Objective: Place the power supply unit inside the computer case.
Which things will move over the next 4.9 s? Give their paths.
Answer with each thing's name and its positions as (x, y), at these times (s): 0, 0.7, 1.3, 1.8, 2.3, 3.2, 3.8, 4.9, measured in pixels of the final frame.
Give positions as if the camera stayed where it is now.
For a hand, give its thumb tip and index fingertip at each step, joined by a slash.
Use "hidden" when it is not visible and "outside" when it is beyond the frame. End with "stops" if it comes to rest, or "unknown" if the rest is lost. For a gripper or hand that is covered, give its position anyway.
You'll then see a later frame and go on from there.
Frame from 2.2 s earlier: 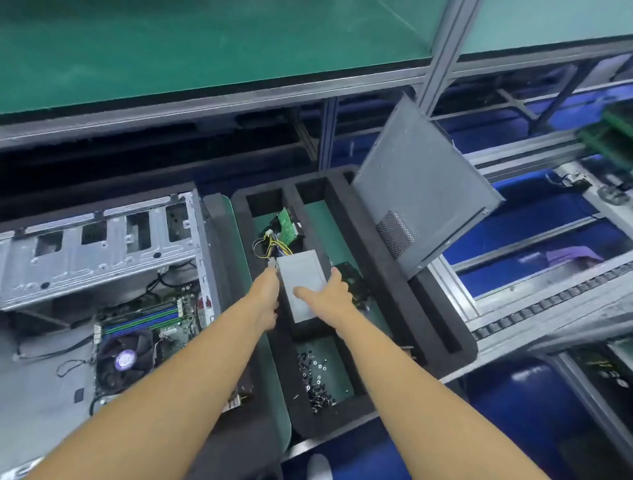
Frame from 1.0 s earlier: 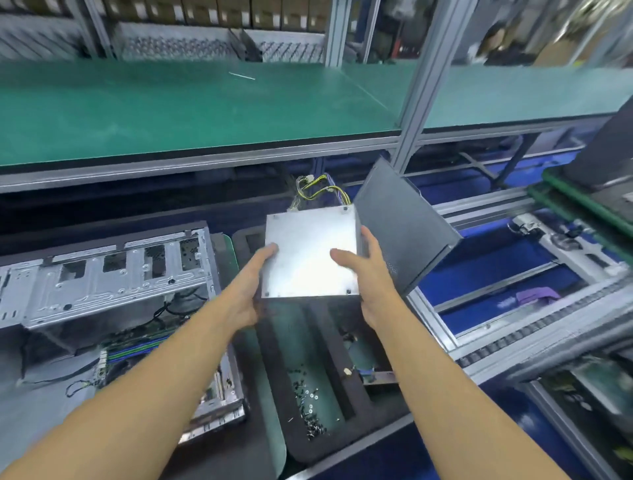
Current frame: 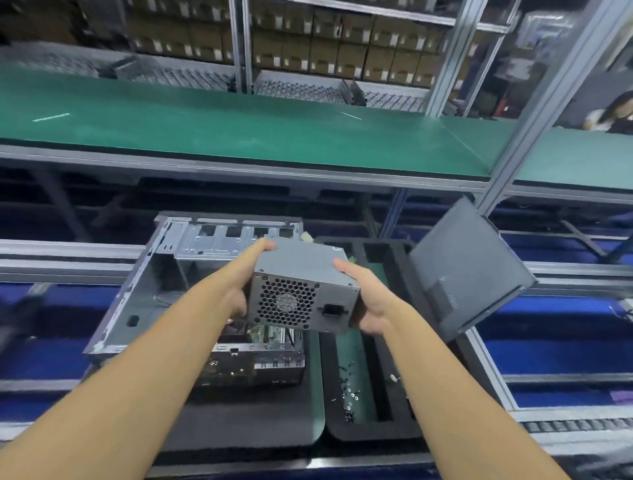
gray metal power supply unit: (303, 285) (183, 264) (137, 253) (165, 270) (169, 294) (170, 293) (170, 293) (161, 296)
left hand: (284, 248)/(282, 276) (195, 239)/(167, 231) (150, 235)/(103, 231) (186, 276)/(131, 260) (188, 289)/(138, 279) (184, 299)/(149, 264) (182, 308)/(166, 273) (170, 307)/(155, 270)
right hand: (331, 265)/(320, 278) (190, 230)/(234, 222) (215, 271)/(204, 271) (193, 315)/(192, 306) (210, 293)/(208, 297) (196, 294)/(197, 294) (187, 294)/(189, 287) (169, 275)/(178, 279)

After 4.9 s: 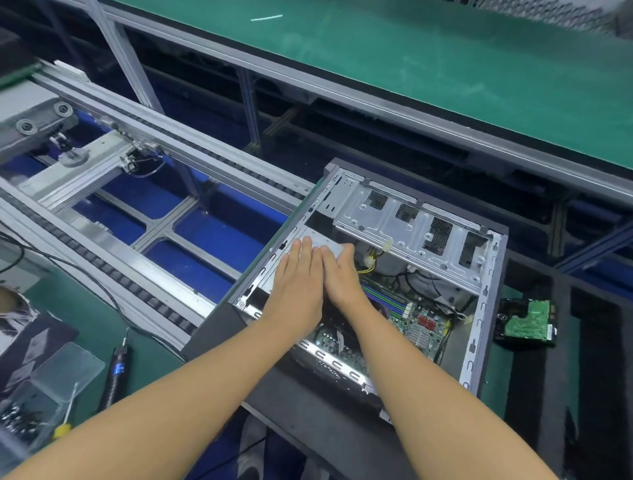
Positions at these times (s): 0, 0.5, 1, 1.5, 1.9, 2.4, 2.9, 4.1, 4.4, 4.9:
gray metal power supply unit: (309, 265) (307, 265) (299, 276) (293, 286) (292, 285) (301, 292) (302, 289) (296, 286) stops
black electric screwdriver: (116, 374) (116, 374) (116, 374) (116, 374) (116, 374) (116, 374) (116, 374) (116, 374) (113, 401) (121, 384)
left hand: (313, 284)/(313, 238) (315, 287)/(291, 231) (255, 334)/(296, 261) (258, 341)/(293, 262) (262, 337)/(295, 264) (279, 344)/(316, 252) (284, 341)/(315, 252) (58, 376)/(60, 385) (42, 423)/(47, 418) (35, 433)/(40, 427)
right hand: (322, 244)/(329, 250) (314, 243)/(319, 245) (310, 240)/(311, 249) (296, 257)/(294, 261) (295, 256)/(292, 259) (318, 245)/(309, 248) (319, 244)/(313, 245) (118, 328)/(109, 308) (64, 410)/(113, 385) (90, 408)/(110, 394)

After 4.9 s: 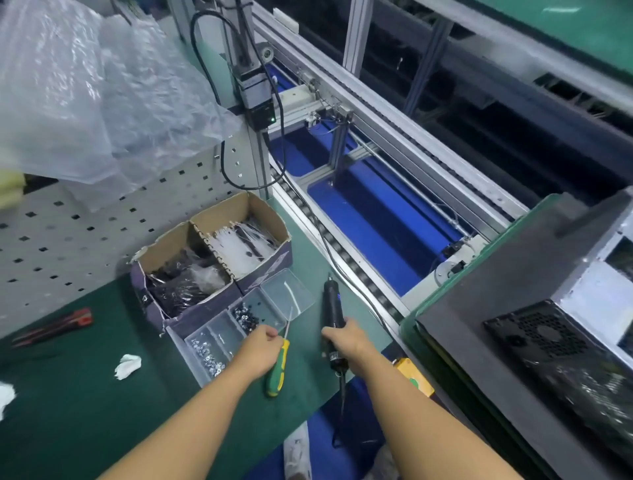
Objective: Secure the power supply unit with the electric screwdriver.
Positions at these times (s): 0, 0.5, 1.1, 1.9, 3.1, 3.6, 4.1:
black electric screwdriver: (334, 325) (479, 313) outside outside outside outside outside
left hand: (280, 338)/(277, 334) (430, 287)/(440, 291) outside outside outside outside outside
right hand: (322, 336)/(330, 330) (446, 310)/(454, 306) outside outside outside outside outside

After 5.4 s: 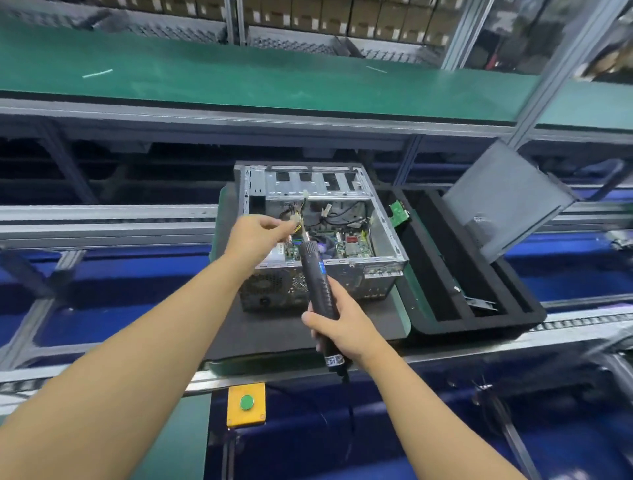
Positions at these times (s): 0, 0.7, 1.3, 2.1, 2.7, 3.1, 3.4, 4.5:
black electric screwdriver: (321, 302) (308, 349) (301, 354) (303, 352) (295, 349) (295, 348) (292, 348) (301, 352)
small metal screw: (302, 224) (283, 274) (285, 273) stops
left hand: (293, 218)/(290, 227) (280, 231)/(269, 218) (277, 237)/(271, 221) (277, 237)/(272, 222) (277, 237)/(272, 222) (277, 237)/(272, 224) (279, 235)/(271, 217) (288, 239)/(273, 226)
right hand: (301, 316)/(310, 280) (294, 365)/(302, 313) (282, 361)/(295, 315) (283, 358)/(298, 313) (273, 347)/(281, 318) (273, 346)/(280, 317) (269, 348)/(281, 313) (279, 362)/(297, 311)

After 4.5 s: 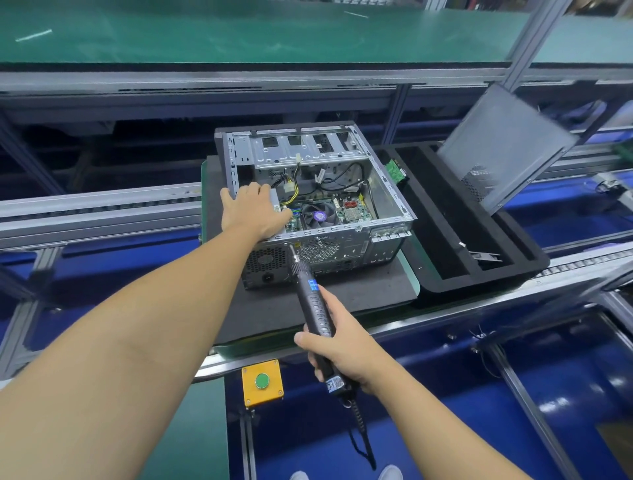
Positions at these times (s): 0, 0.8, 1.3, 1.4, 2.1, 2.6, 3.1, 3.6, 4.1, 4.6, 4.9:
gray metal power supply unit: (267, 232) (259, 218) stops
black electric screwdriver: (318, 325) (469, 231) (499, 218) (497, 219) (500, 214) (498, 221) (452, 262) (423, 276) (422, 289) (388, 298) (349, 310)
small metal screw: hidden hidden hidden hidden hidden (454, 155) (394, 182) (345, 193) (340, 213) (333, 217) (319, 225)
left hand: (286, 208)/(267, 197) (428, 185)/(419, 208) (423, 239)/(425, 242) (417, 248)/(417, 249) (435, 226)/(437, 228) (449, 162)/(456, 158) (398, 178)/(402, 176) (345, 189)/(351, 183) (340, 207)/(348, 208) (337, 208)/(338, 210) (288, 203)/(278, 210)
right hand: (296, 338)/(309, 283) (455, 239)/(452, 226) (488, 220)/(485, 215) (487, 221)/(482, 216) (490, 217)/(487, 211) (485, 226)/(483, 219) (439, 276)/(431, 257) (409, 291)/(399, 276) (408, 303)/(399, 288) (374, 319)/(362, 282) (336, 331)/(332, 271)

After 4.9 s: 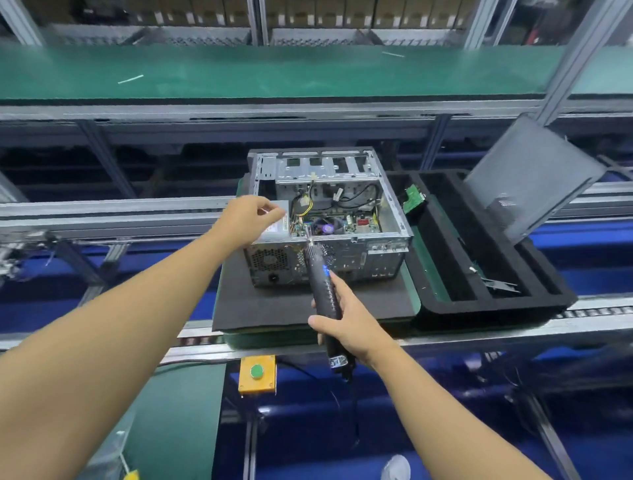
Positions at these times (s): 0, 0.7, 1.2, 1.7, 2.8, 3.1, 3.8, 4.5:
gray metal power supply unit: (271, 234) (273, 238) (272, 249) (270, 254) (271, 263) stops
black electric screwdriver: (326, 307) (318, 345) (316, 359) (321, 373) (324, 376) (324, 377) stops
open metal computer case: (324, 218) (324, 218) (321, 227) (321, 230) (320, 234) stops
small metal screw: (307, 229) (299, 279) (291, 289) (298, 305) (298, 309) stops
left hand: (285, 210)/(279, 216) (297, 226)/(278, 200) (296, 232)/(274, 210) (295, 234)/(271, 221) (294, 242)/(270, 232) (293, 244)/(270, 228) (292, 244)/(269, 221) (293, 243)/(270, 222)
right hand: (308, 322)/(318, 272) (303, 358)/(315, 310) (302, 374)/(309, 321) (309, 384)/(316, 334) (312, 389)/(318, 337) stops

